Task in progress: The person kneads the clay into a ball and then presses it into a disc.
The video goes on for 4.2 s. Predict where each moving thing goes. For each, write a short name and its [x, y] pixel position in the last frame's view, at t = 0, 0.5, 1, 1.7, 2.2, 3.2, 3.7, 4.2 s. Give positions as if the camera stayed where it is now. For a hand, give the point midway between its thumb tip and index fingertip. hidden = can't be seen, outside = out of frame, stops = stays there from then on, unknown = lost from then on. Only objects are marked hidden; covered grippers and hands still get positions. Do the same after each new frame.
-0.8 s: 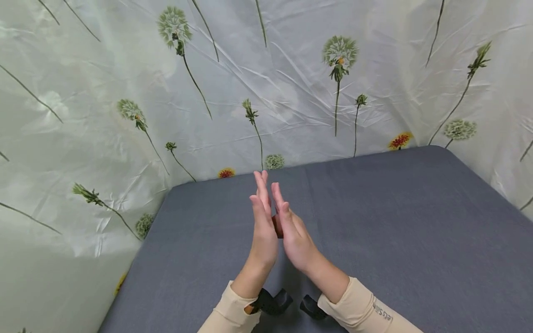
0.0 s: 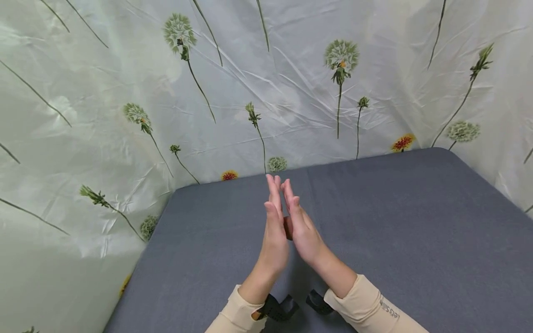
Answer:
brown clay ball: [287, 228] [278, 232] [280, 229] [295, 226] [275, 233] [282, 227] [286, 225] hidden
left hand: [266, 186] [253, 183] [252, 181] [271, 188] [251, 180] [253, 181] [261, 183] [253, 181]
right hand: [289, 188] [275, 196] [281, 195] [294, 183] [273, 199] [273, 199] [287, 190] [274, 199]

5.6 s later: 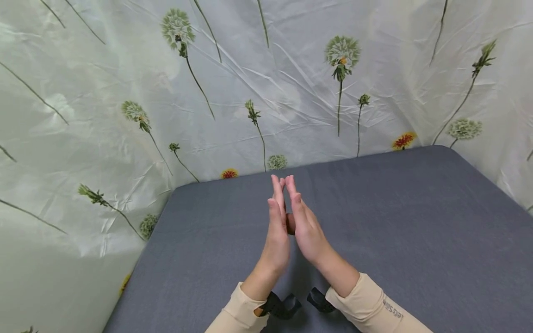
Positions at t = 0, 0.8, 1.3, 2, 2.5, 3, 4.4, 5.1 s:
brown clay ball: [291, 224] [294, 224] [266, 229] [282, 226] [283, 232] [272, 234] [295, 228] [281, 231]
left hand: [268, 185] [274, 187] [239, 176] [254, 181] [262, 184] [244, 178] [276, 189] unknown
right hand: [290, 186] [290, 185] [267, 206] [282, 194] [280, 196] [272, 202] [290, 186] [281, 192]

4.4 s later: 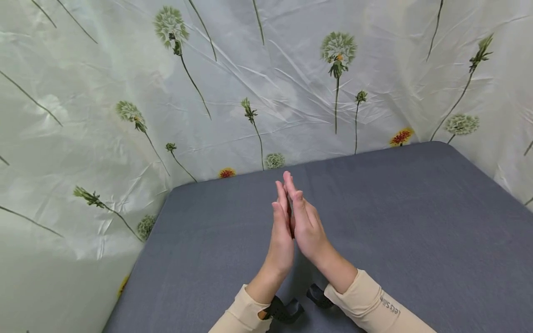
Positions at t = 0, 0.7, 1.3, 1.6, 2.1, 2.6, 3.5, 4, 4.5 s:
brown clay ball: [292, 228] [278, 230] [266, 233] [269, 232] [274, 232] [285, 227] [270, 234] [254, 231] [258, 233]
right hand: [287, 186] [277, 191] [265, 204] [269, 199] [272, 199] [279, 191] [263, 204] [247, 224] [249, 233]

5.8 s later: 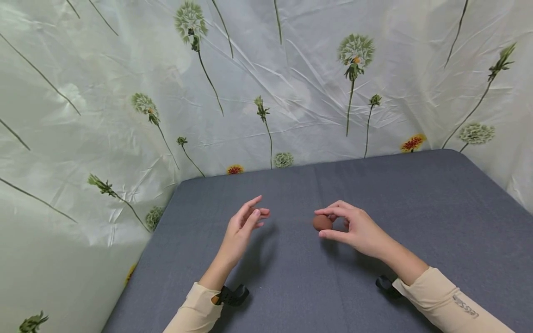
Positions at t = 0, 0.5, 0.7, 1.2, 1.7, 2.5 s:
brown clay ball: [322, 223] [342, 228] [350, 231] [362, 238] [359, 240] hidden
left hand: [259, 204] [252, 217] [251, 219] [252, 221] [246, 215] unknown
right hand: [315, 226] [337, 230] [346, 232] [357, 240] [336, 222] unknown

